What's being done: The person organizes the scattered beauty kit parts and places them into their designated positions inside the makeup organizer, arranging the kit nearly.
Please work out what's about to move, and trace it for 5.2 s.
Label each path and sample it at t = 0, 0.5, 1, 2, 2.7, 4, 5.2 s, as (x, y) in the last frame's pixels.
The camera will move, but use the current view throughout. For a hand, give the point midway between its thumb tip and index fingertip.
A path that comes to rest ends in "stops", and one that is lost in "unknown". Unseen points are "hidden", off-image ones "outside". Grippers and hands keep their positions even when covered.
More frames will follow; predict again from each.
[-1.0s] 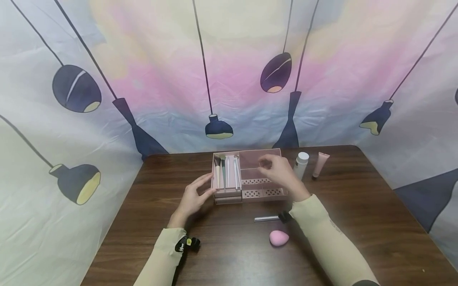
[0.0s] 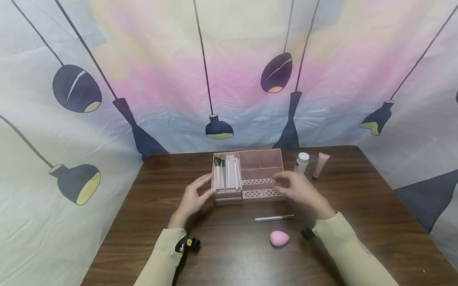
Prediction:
silver-handled makeup brush: (274, 218) (274, 218) (274, 218) (273, 218) (274, 218) (275, 206) (268, 184)
right hand: (268, 184) (274, 193) (277, 206) (275, 218) (276, 220) (277, 207) (270, 185)

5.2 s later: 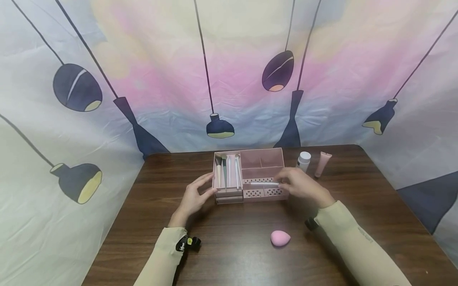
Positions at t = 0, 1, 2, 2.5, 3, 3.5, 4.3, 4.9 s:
right hand: (271, 184) (266, 175) (264, 175) (264, 175) (266, 177) (267, 182) (268, 196) (269, 205)

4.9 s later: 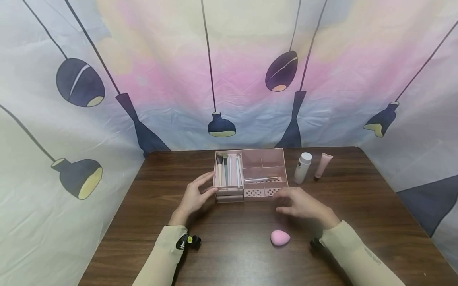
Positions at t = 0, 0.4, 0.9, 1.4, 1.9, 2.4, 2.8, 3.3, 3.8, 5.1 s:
pink makeup sponge: (280, 238) (280, 238) (280, 238) (280, 238) (280, 238) (279, 241) (279, 241) (278, 237) (277, 228) (269, 206)
right hand: (269, 205) (269, 210) (270, 218) (271, 226) (272, 234) (270, 242) (270, 243) (270, 238) (268, 229) (259, 206)

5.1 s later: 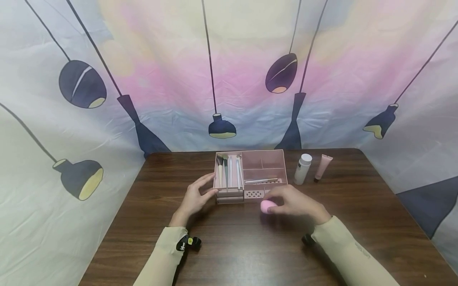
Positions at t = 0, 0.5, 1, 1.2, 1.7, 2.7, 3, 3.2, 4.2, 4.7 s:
pink makeup sponge: (269, 207) (265, 199) (264, 194) (263, 192) (260, 188) (254, 192) stops
right hand: (260, 207) (257, 200) (255, 193) (254, 191) (252, 187) (255, 184) (256, 182) (257, 182) (273, 169) (281, 163)

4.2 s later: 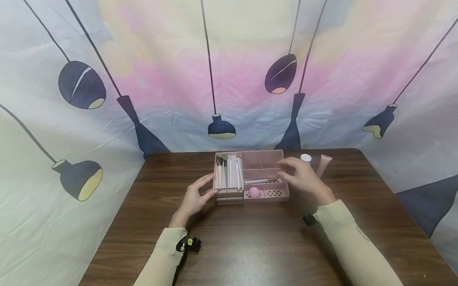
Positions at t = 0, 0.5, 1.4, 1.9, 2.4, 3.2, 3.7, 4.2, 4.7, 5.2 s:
pink cosmetic tube: (323, 165) (323, 165) (323, 165) (323, 165) (323, 165) (320, 167) (321, 163) (318, 153) (310, 142) (290, 138)
right hand: (273, 169) (280, 163) (309, 142) (318, 146) (319, 152) (318, 162) (319, 158) (316, 147) (305, 137) (282, 133)

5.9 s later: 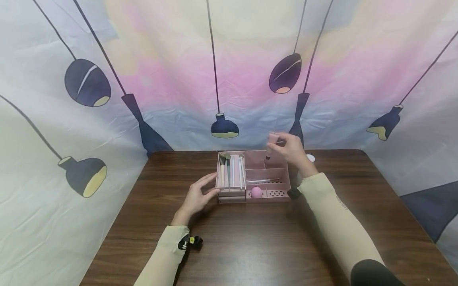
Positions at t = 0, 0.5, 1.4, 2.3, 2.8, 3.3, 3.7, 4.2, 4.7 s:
pink cosmetic tube: (271, 146) (261, 151) (252, 157) (248, 157) stops
right hand: (263, 141) (253, 146) (244, 157) (243, 153) (246, 153) (249, 150) (253, 146) (261, 143) (270, 142)

